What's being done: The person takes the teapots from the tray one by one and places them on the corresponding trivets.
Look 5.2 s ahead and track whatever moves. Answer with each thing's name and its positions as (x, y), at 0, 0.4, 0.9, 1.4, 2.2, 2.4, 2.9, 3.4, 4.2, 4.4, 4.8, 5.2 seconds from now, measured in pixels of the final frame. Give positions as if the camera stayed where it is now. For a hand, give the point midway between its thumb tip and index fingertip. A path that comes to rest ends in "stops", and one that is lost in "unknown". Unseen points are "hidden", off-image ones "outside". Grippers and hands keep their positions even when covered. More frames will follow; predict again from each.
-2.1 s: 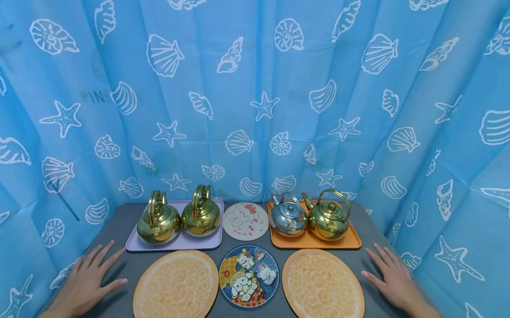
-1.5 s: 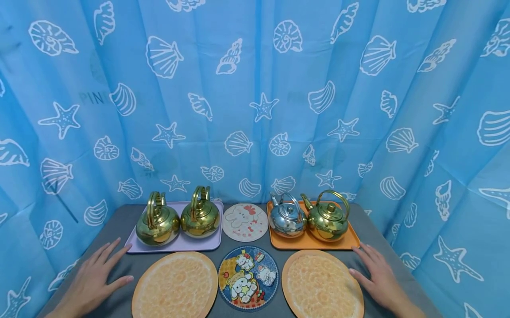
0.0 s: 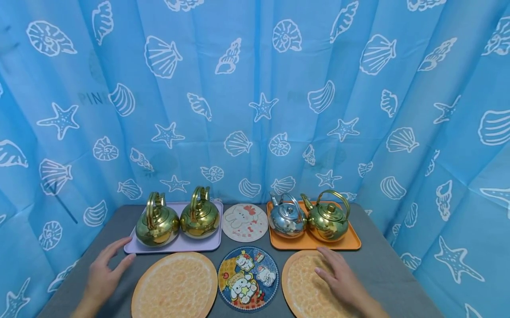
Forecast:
left hand: (137, 244) (134, 237) (133, 227) (135, 217) (145, 202) (147, 200) (153, 197) (155, 198) (156, 199) (155, 200) stops
right hand: (320, 258) (311, 254) (296, 251) (278, 246) (254, 244) (248, 242) (239, 239) (231, 239) (224, 242) stops

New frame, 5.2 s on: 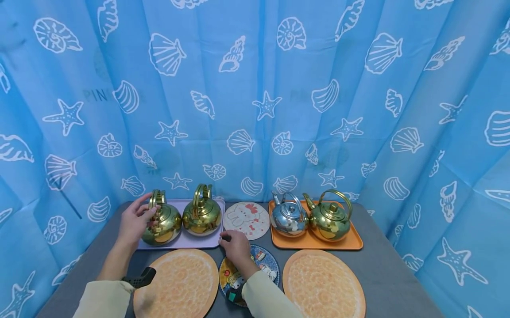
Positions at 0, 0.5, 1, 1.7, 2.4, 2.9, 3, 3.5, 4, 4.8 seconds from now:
large gold teapot: (162, 223) (161, 228) (162, 238) (166, 252) (171, 265) (175, 267) stops
left hand: (157, 200) (157, 203) (157, 212) (161, 226) (173, 238) (178, 240) (179, 241) (183, 246) (175, 252) (151, 250)

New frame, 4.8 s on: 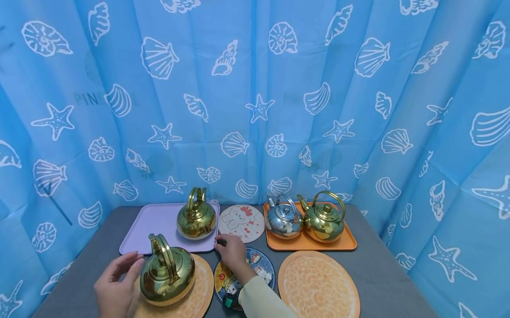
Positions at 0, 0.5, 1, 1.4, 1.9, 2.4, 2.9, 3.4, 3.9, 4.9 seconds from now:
left hand: (144, 255) (139, 253) (135, 249) (132, 246) (132, 242) (131, 244) (133, 245) (133, 244) (133, 246) (136, 252)
right hand: (220, 241) (220, 241) (220, 241) (220, 241) (220, 241) (220, 241) (220, 241) (220, 242) (221, 241) (212, 209)

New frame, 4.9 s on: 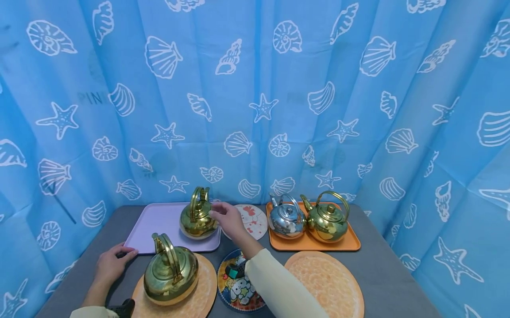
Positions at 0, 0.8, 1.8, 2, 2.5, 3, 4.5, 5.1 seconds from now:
small gold teapot: (199, 218) (198, 219) (199, 222) (199, 223) (199, 226) (200, 228) (231, 215) (239, 215)
right hand: (215, 209) (201, 201) (203, 200) (203, 200) (202, 204) (205, 205) (241, 193) (250, 193)

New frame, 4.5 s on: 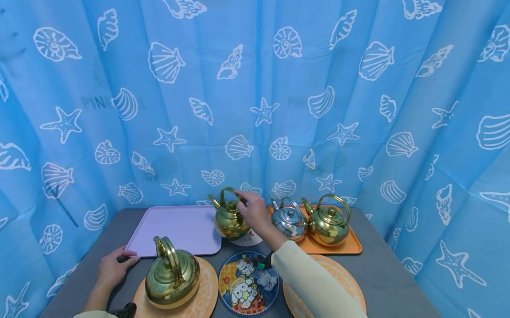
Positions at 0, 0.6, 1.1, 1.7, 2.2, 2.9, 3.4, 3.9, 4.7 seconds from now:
small gold teapot: (233, 218) (240, 217) (243, 218) stops
right hand: (242, 196) (251, 195) (255, 197) (255, 199) (261, 205) (284, 216) (301, 226) (317, 238) (335, 245)

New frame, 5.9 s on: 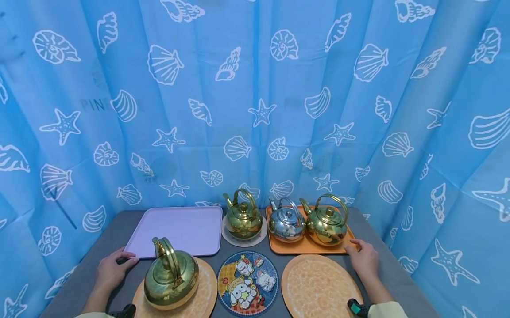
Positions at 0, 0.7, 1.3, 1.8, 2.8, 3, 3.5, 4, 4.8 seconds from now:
left hand: (139, 258) (139, 257) (138, 258) (140, 245) (171, 208) (176, 206) (205, 212) (229, 224) (251, 233)

